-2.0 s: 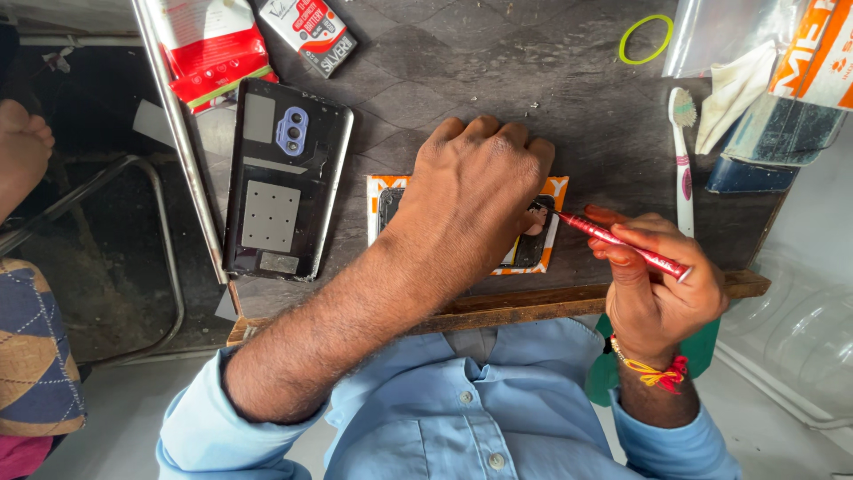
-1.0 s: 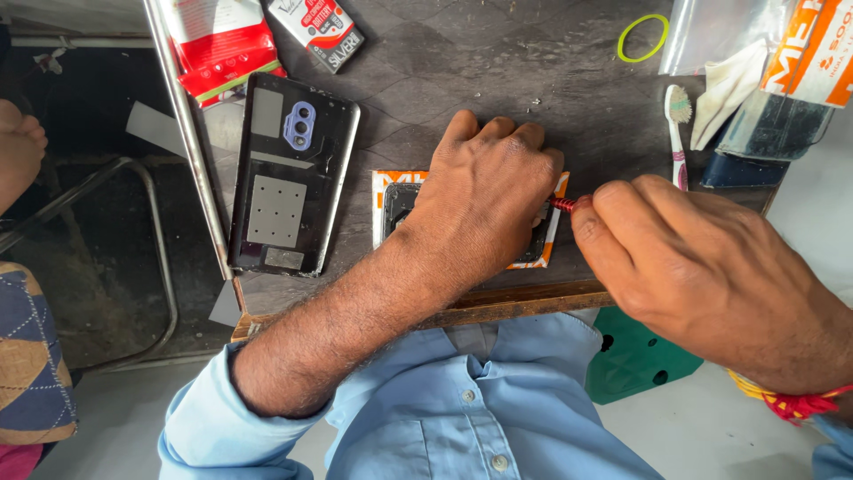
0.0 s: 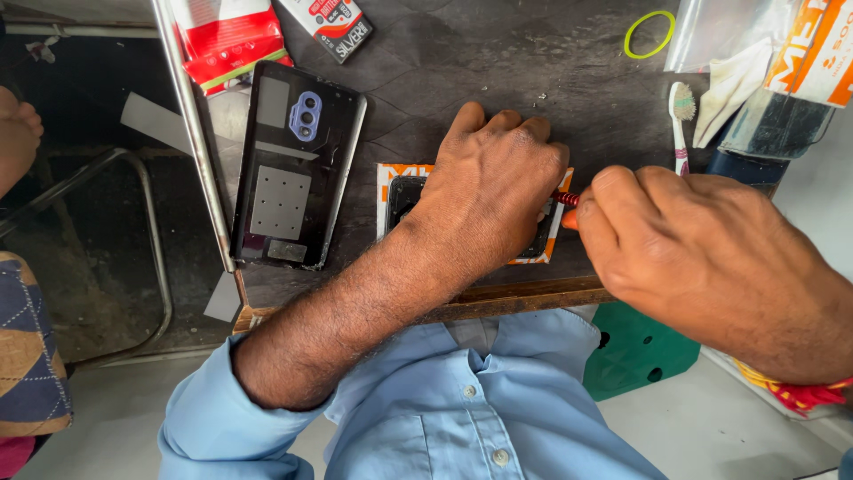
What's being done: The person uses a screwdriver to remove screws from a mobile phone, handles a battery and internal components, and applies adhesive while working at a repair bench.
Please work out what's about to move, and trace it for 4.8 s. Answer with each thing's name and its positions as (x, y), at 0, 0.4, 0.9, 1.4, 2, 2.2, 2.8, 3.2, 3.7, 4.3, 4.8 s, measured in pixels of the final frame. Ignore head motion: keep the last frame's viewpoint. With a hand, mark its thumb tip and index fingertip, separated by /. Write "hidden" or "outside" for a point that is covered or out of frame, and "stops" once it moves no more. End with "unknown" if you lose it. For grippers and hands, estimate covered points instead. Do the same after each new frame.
red precision screwdriver: (586, 204) (578, 204) (650, 209) (613, 149) (617, 152) (647, 211) (594, 286) (587, 280) (588, 279) (584, 278) (571, 264)
left hand: (527, 185)/(537, 184) (532, 191)/(534, 182) (539, 212)/(531, 180) (543, 219)/(499, 211) (544, 220)/(504, 210) (539, 207)/(518, 202) (532, 207)/(538, 200) (536, 205)/(539, 200) (536, 201)/(536, 201) (534, 207)/(537, 202) (550, 184)/(541, 193)
right hand: (621, 218)/(637, 225) (601, 223)/(622, 231) (648, 211)/(656, 193) (609, 156)/(625, 134) (619, 156)/(631, 140) (656, 219)/(658, 203) (590, 286)/(603, 270) (582, 278)/(594, 264) (583, 277)/(593, 263) (588, 279)/(585, 268) (594, 292)/(581, 266)

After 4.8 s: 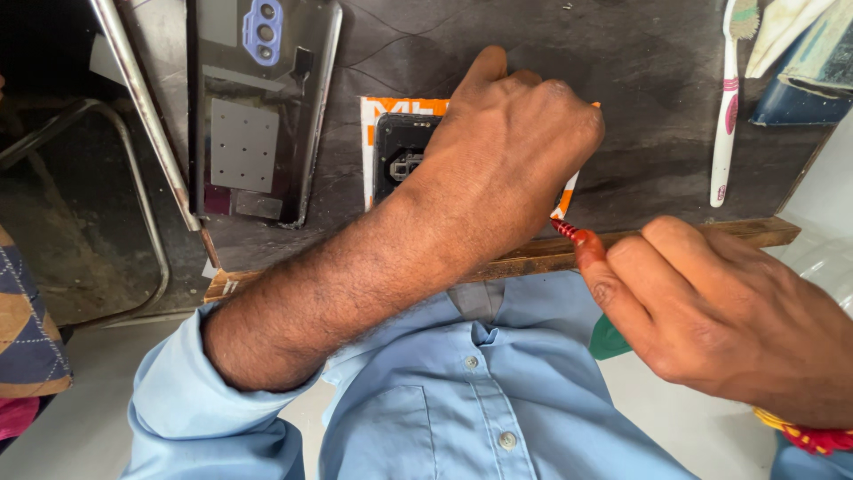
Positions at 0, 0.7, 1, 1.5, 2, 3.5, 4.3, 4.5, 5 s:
red precision screwdriver: (586, 241) (588, 246) (591, 241) (587, 239) (578, 246) (677, 111) (653, 109) (667, 113) (678, 127)
left hand: (568, 146)/(557, 156) (572, 154)/(580, 153) (574, 150)/(577, 149) (574, 158)/(577, 149) (571, 153)/(580, 142) (559, 200)/(500, 185) (559, 200)/(512, 178) (567, 199)/(530, 163) (595, 117)/(608, 65)
right hand: (612, 274)/(599, 244) (611, 276)/(602, 243) (604, 263)/(646, 258) (609, 268)/(635, 258) (598, 254)/(634, 267) (662, 116)/(692, 92) (643, 116)/(670, 92) (663, 125)/(680, 107) (671, 137)/(683, 124)

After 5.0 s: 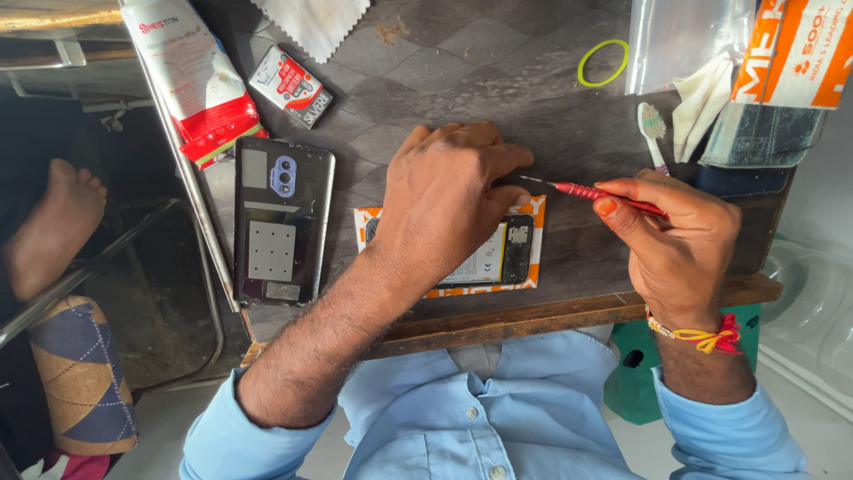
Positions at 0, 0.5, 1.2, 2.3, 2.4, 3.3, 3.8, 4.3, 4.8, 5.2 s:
red precision screwdriver: (598, 196) (612, 204) (599, 248) (601, 245) (600, 244) (590, 254) (589, 252) (591, 247) (568, 227) (567, 223)
left hand: (523, 199)/(523, 162) (517, 182)/(504, 174) (516, 245)/(520, 194) (516, 240)/(530, 218) (518, 238)/(532, 218) (512, 226)/(524, 209) (510, 222)/(524, 208) (510, 217)/(522, 212) (509, 208)/(523, 205) (510, 205)/(520, 208)
right hand: (594, 204)/(603, 193) (612, 211)/(620, 198) (593, 251)/(606, 234) (590, 246)/(606, 234) (588, 245)/(605, 233) (585, 256)/(600, 247) (585, 253)/(601, 243) (590, 249)/(601, 239) (591, 247)/(581, 230) (586, 250)/(588, 228)

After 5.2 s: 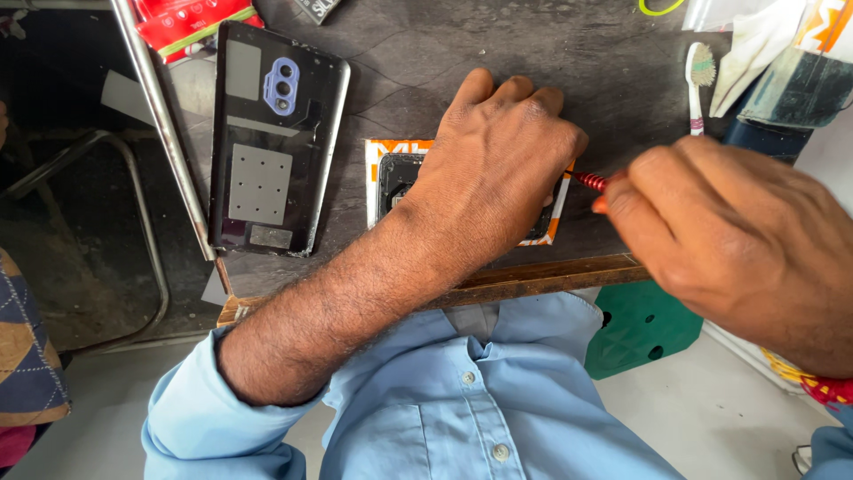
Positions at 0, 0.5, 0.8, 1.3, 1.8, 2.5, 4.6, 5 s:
red precision screwdriver: (609, 188) (608, 185) (605, 188) (604, 188) (603, 188) (604, 187) hidden (611, 126)
left hand: (540, 163)/(550, 168) (542, 158)/(549, 164) (536, 168)/(552, 168) (530, 167)/(548, 165) (531, 163)/(552, 162) (529, 163)/(550, 163) (527, 53)/(491, 65) outside/(474, 37)

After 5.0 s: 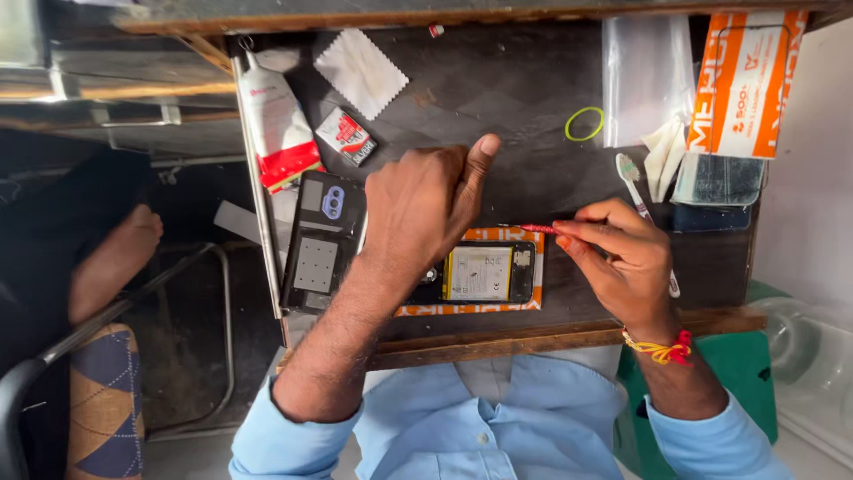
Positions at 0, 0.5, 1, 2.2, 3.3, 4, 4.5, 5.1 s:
red precision screwdriver: (565, 232) (548, 220) (546, 217) (572, 311) (563, 306) (543, 303) (542, 302) (552, 302)
left hand: (493, 147)/(458, 186) (482, 171)/(457, 177) (482, 172)/(454, 176) (506, 247)/(547, 203) (502, 242)/(542, 205) (497, 242)/(541, 206) (504, 246)/(543, 205) (506, 244)/(545, 203)
right hand: (563, 239)/(563, 219) (546, 228)/(549, 207) (545, 225)/(549, 204) (569, 312)/(577, 296) (572, 309)/(566, 296) (555, 320)/(557, 301) (559, 316)/(556, 298) (563, 325)/(578, 311)

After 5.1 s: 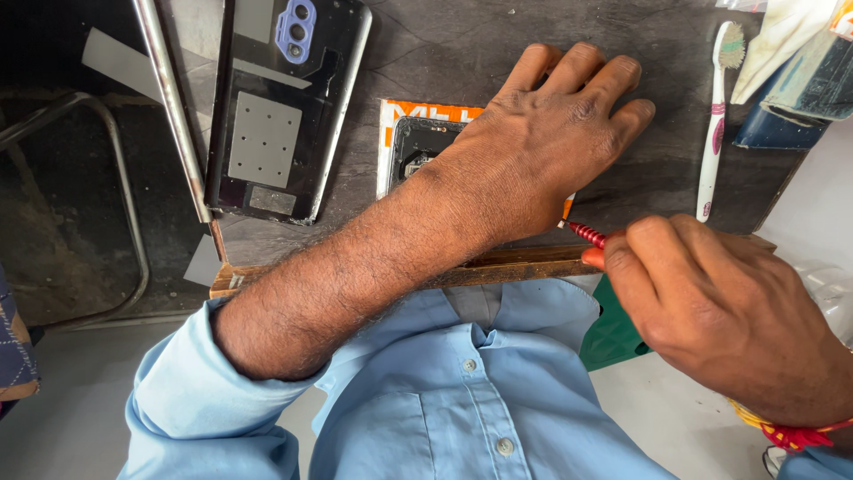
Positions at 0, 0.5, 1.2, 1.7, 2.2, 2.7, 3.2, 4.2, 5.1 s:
red precision screwdriver: (606, 243) (608, 244) (604, 244) (743, 210) (719, 236) (710, 235) (723, 224) (691, 215) (716, 216)
left hand: (560, 156)/(640, 102) (560, 161)/(638, 100) (563, 170)/(636, 103) (645, 13)/outside (603, 163)/(672, 43) (591, 168)/(640, 3) (592, 171)/(633, 57) (613, 257)/(579, 263) (593, 288)/(553, 297)
right hand: (617, 274)/(639, 258) (615, 272)/(626, 249) (583, 260)/(613, 245) (744, 227)/(760, 196) (701, 218)/(724, 222) (692, 215)/(716, 216) (703, 212)/(720, 206) (671, 214)/(685, 208) (698, 192)/(712, 210)

